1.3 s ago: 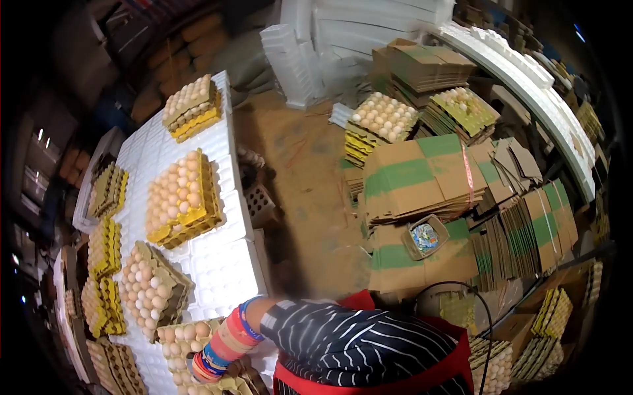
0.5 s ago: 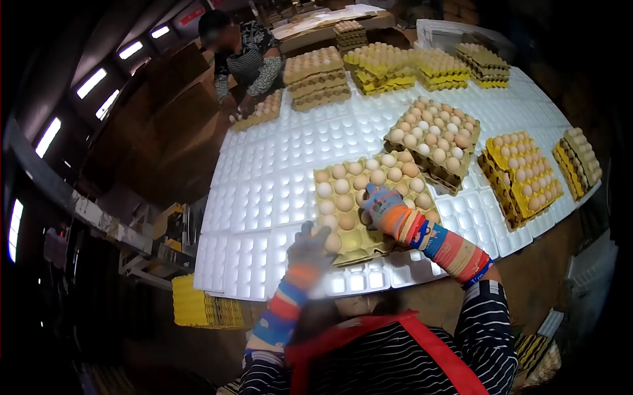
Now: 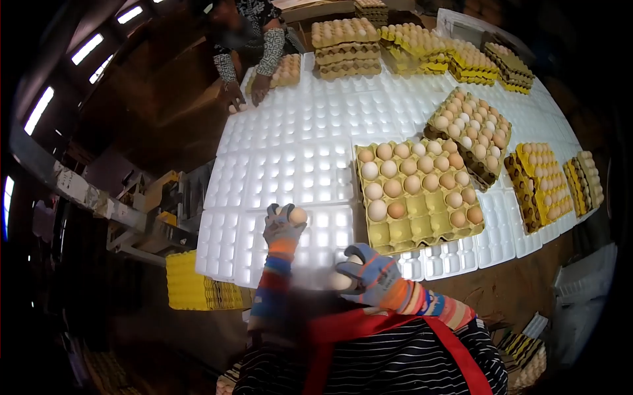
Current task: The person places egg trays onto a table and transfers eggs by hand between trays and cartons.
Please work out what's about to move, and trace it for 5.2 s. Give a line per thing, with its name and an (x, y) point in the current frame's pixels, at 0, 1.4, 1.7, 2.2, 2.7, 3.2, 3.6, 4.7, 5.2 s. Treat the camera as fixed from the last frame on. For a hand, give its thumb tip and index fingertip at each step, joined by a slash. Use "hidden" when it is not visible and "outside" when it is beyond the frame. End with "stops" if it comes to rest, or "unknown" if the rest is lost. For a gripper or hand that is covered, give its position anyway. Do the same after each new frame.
yellow-green pulp tray with cracked eggs: hidden hidden hidden hidden hidden hidden outside (549, 334) (569, 145)
handful of brown eggs: (296, 215) hidden hidden hidden hidden hidden hidden (318, 226) (318, 226)
left hand: (303, 225)/(291, 208) (399, 351)/(421, 339) outside outside outside outside outside (541, 325)/(547, 307) (557, 137)/(553, 128)
right hand: (345, 283)/(344, 262) outside outside unknown

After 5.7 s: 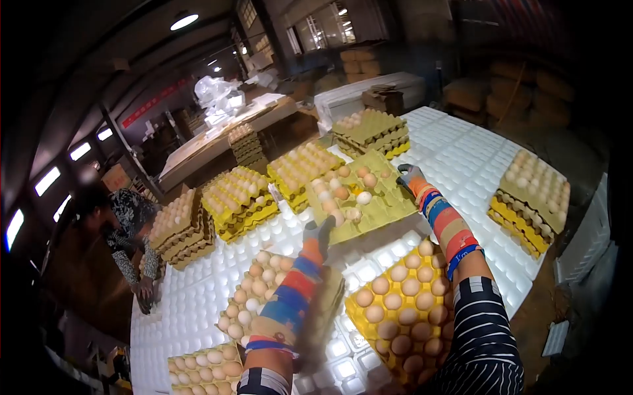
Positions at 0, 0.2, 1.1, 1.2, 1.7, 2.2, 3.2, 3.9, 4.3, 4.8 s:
yellow-green pulp tray with cracked eggs: (358, 196) (357, 207) (338, 238) stops
handful of eggs: hidden hidden (177, 392) (181, 393) outside (165, 386) (159, 379) (166, 378) stops
handful of eggs: hidden hidden outside (192, 394) (198, 387) (176, 378) (156, 380) hidden hidden hidden
handful of pale eggs: hidden hidden hidden hidden hidden hidden hidden hidden (166, 367) (173, 356)
handful of eggs: hidden hidden hidden hidden hidden hidden hidden (170, 385) (173, 364) (188, 373)
left hand: (330, 218)/(332, 221) (337, 249)/(334, 231) outside outside outside outside/(168, 383) (160, 385)/(156, 375) (163, 380)/(159, 368) (164, 369)/(162, 363) (167, 358)/(171, 349)
right hand: (396, 180)/(397, 169) (387, 190)/(385, 179) outside/(188, 389) outside/(182, 384) (188, 386)/(188, 373) (183, 382)/(168, 367) (159, 389)/(157, 378) (167, 384)/(168, 375) (175, 367)/(170, 355) (189, 381)/(184, 365)

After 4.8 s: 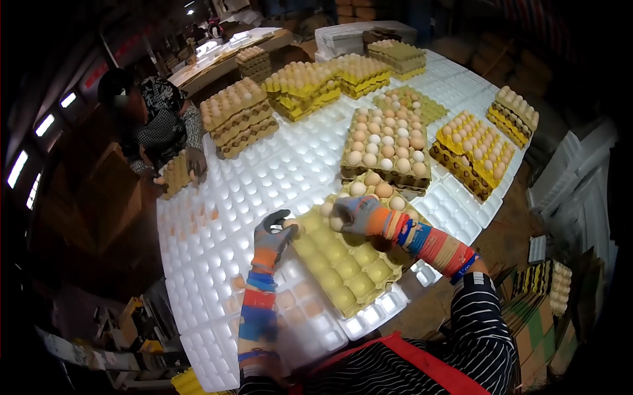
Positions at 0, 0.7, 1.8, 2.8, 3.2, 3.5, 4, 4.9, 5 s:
handful of pale eggs: (288, 225) (310, 209) (252, 329) (245, 324) hidden hidden hidden hidden hidden
cracked pale egg: hidden hidden hidden (394, 182) (380, 215) (364, 255) stops
pair of white eggs: hidden hidden hidden hidden hidden hidden (341, 198) (322, 184) (321, 189)
handful of brown eggs: hidden hidden hidden hidden hidden hidden (390, 196) (395, 200) (405, 190)
left hand: (290, 224)/(288, 214) (336, 211)/(320, 201) (258, 342)/(247, 330) (291, 332)/(286, 322) (297, 293)/(290, 280) (333, 196)/(331, 183) (331, 207)/(330, 189) (331, 188)/(323, 173) (333, 189)/(328, 176)
right hand: (341, 231)/(329, 213) (342, 236)/(337, 218) (342, 203)/(352, 187) (394, 161)/(383, 162) (369, 193)/(360, 192) (378, 204)/(378, 191) (389, 189)/(387, 182) (397, 190)/(384, 182) (401, 178)/(388, 171)

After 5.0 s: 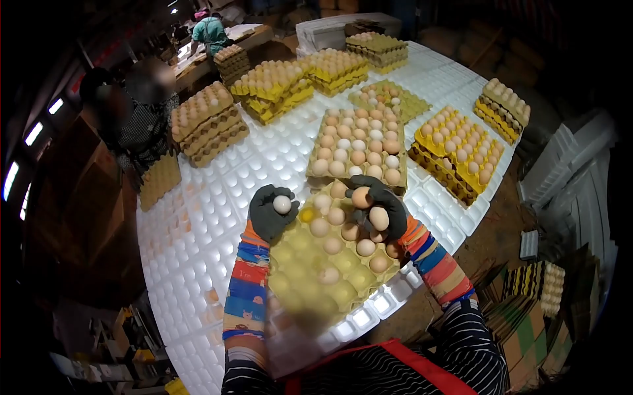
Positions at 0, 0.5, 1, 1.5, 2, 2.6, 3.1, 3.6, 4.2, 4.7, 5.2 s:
pair of white eggs: (282, 204) (315, 184) (259, 245) (242, 374) (259, 377) (263, 372) hidden hidden hidden hidden hidden
handful of brown eggs: (370, 207) (337, 185) (360, 240) (280, 345) (277, 351) (276, 353) hidden hidden hidden hidden hidden
handful of beige eggs: hidden hidden hidden hidden hidden hidden hidden (319, 232) (307, 253) (321, 231) (332, 211)
left hand: (293, 205)/(288, 191) (329, 198)/(316, 187) (248, 243)/(260, 218) (227, 367)/(244, 361) (248, 372)/(268, 367) (267, 374)/(267, 368) (258, 362)/(257, 355) (312, 249)/(304, 231) (315, 236)/(309, 235) (333, 227)/(326, 207) (343, 215)/(330, 207)
right hand: (363, 196)/(350, 186) (340, 191)/(339, 181) (360, 236)/(342, 234) (281, 358)/(280, 345) (283, 357)/(270, 344) (290, 362)/(288, 363) (280, 360)/(276, 355) (352, 242)/(349, 225) (356, 239)/(348, 225) (368, 200)/(369, 197) (369, 220)/(371, 207)

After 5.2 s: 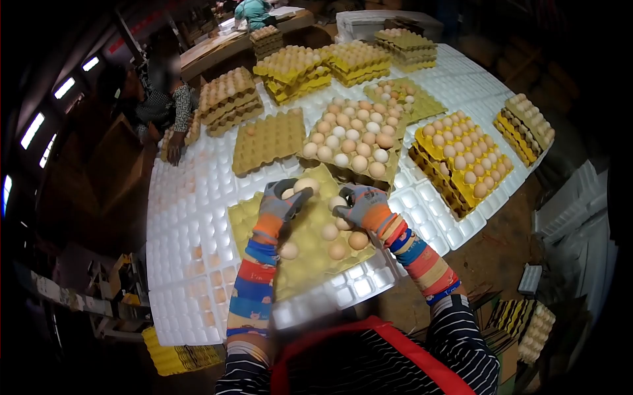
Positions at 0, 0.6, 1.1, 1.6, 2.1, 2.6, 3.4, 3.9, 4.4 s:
handful of beige eggs: (300, 190) (279, 271) (193, 336) (196, 335) (177, 327) hidden hidden hidden hidden
handful of brown eggs: (338, 205) (355, 212) (299, 246) (199, 321) (171, 303) hidden hidden hidden hidden
beige egg: hidden hidden hidden hidden hidden hidden (254, 291) (190, 339) (187, 322)
brown egg: hidden hidden hidden hidden (283, 268) (321, 240) (355, 231) (168, 297) (160, 297)
left hand: (305, 194)/(302, 187) (269, 265)/(290, 256) (199, 334)/(190, 331) (200, 335)/(194, 326) (174, 324)/(174, 320) (207, 296)/(201, 286) (254, 301)/(229, 274) (194, 335)/(190, 332) (186, 331)/(180, 323)
right hand: (337, 206)/(345, 195) (354, 225)/(346, 209) (301, 261)/(292, 239) (201, 330)/(195, 318) (172, 309)/(164, 303) (316, 236)/(330, 219) (363, 244)/(364, 222) (175, 299)/(175, 288) (171, 281)/(166, 267)

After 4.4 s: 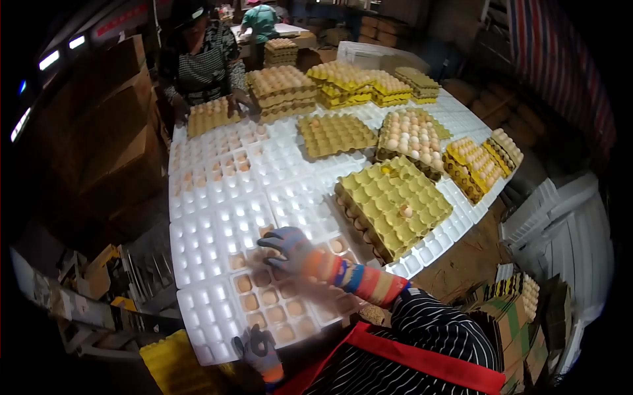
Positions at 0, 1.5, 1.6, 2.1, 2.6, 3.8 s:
yellow-green pulp egg tray: (396, 202) outside outside (177, 370) stops
cracked pale egg: (405, 210) outside outside (177, 392) hidden hidden
left hand: (257, 334)/(244, 326) outside outside outside/(154, 389) (166, 388)/(157, 387) (399, 242)/(387, 236)
right hand: (270, 257)/(263, 239) outside/(206, 384) outside/(218, 383) (232, 392)/(229, 384) (235, 394)/(230, 390) (422, 212)/(415, 211)

